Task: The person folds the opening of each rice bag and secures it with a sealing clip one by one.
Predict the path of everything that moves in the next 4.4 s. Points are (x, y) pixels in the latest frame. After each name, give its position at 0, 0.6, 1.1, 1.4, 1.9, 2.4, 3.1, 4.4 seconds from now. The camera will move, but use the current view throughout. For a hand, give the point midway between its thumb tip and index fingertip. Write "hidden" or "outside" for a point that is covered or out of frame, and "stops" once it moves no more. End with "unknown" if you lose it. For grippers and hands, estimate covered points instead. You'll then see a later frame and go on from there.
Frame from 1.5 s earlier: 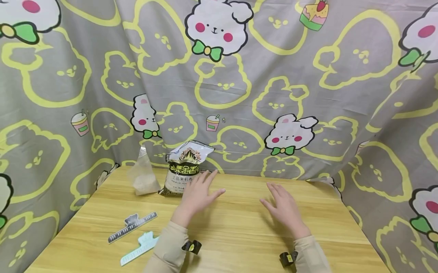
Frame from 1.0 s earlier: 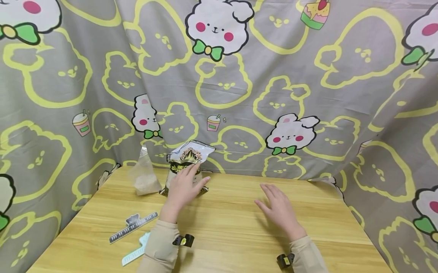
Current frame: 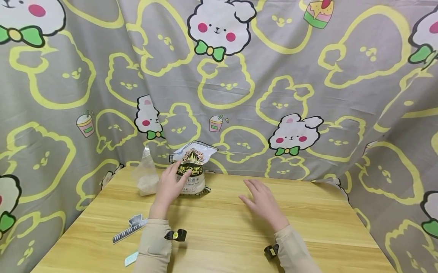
printed rice bag: (191, 169) (191, 169) (191, 169) (191, 169) (189, 170) (190, 171) (190, 170) (203, 174)
left hand: (185, 165) (179, 165) (174, 164) (172, 163) (171, 164) (173, 164) (175, 164) (184, 164)
right hand: (242, 189) (227, 184) (217, 180) (211, 175) (206, 168) (205, 166) (205, 163) (218, 164)

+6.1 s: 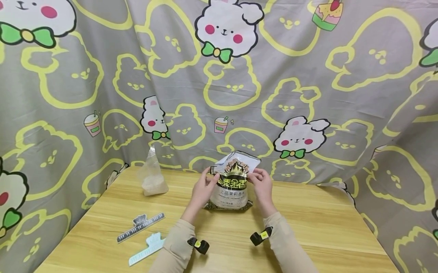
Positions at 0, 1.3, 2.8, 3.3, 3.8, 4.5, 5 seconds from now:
printed rice bag: (233, 184) (254, 191) (277, 200) stops
left hand: (214, 171) (235, 179) (258, 187) (260, 183) (261, 180) (259, 178) (260, 174)
right hand: (251, 173) (275, 180) (302, 189) (307, 177) (291, 167) (282, 166) (284, 165)

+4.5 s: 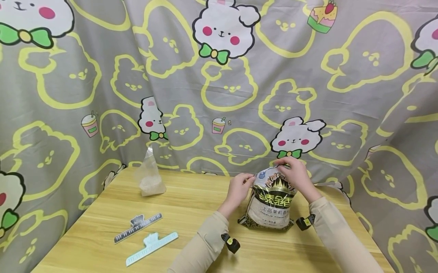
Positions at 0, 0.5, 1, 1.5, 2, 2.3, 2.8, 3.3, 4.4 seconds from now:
left hand: (256, 177) (257, 174) (259, 168) (259, 172) (260, 174) (263, 174) (263, 175) (264, 173) (263, 179)

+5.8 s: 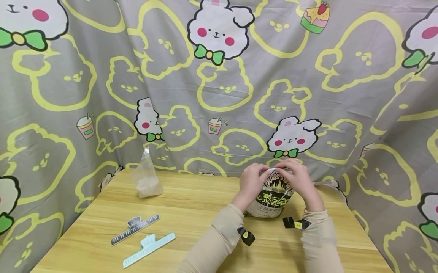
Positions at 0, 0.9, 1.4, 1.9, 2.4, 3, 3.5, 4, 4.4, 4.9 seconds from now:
left hand: (272, 171) (257, 175) (253, 177) (245, 179) (224, 178) (193, 182) (173, 190) (161, 197) (153, 202) (142, 209)

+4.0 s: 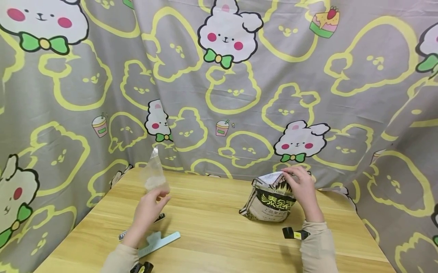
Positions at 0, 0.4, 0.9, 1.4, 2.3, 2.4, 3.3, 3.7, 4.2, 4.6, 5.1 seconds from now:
black piano-key sealing clip: (157, 218) (157, 218) (157, 218) (157, 218) (143, 226) (143, 226) (143, 224) (144, 223) (144, 221) stops
left hand: (168, 196) (160, 200) (149, 207) (143, 215) (140, 220) (140, 220) (140, 220) (141, 218) (142, 215) stops

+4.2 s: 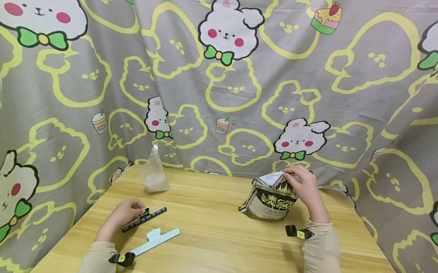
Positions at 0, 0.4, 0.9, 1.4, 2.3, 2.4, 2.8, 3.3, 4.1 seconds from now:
black piano-key sealing clip: (144, 218) (146, 216) (147, 216) (149, 214) (157, 209) (160, 208) (177, 195) (207, 181) (233, 175)
left hand: (142, 212) (143, 211) (143, 210) (147, 208) (154, 203) (158, 201) (174, 187) (203, 174) (227, 168)
right hand: (285, 174) (286, 174) (285, 174) (285, 173) (286, 177) (286, 178) (288, 181) stops

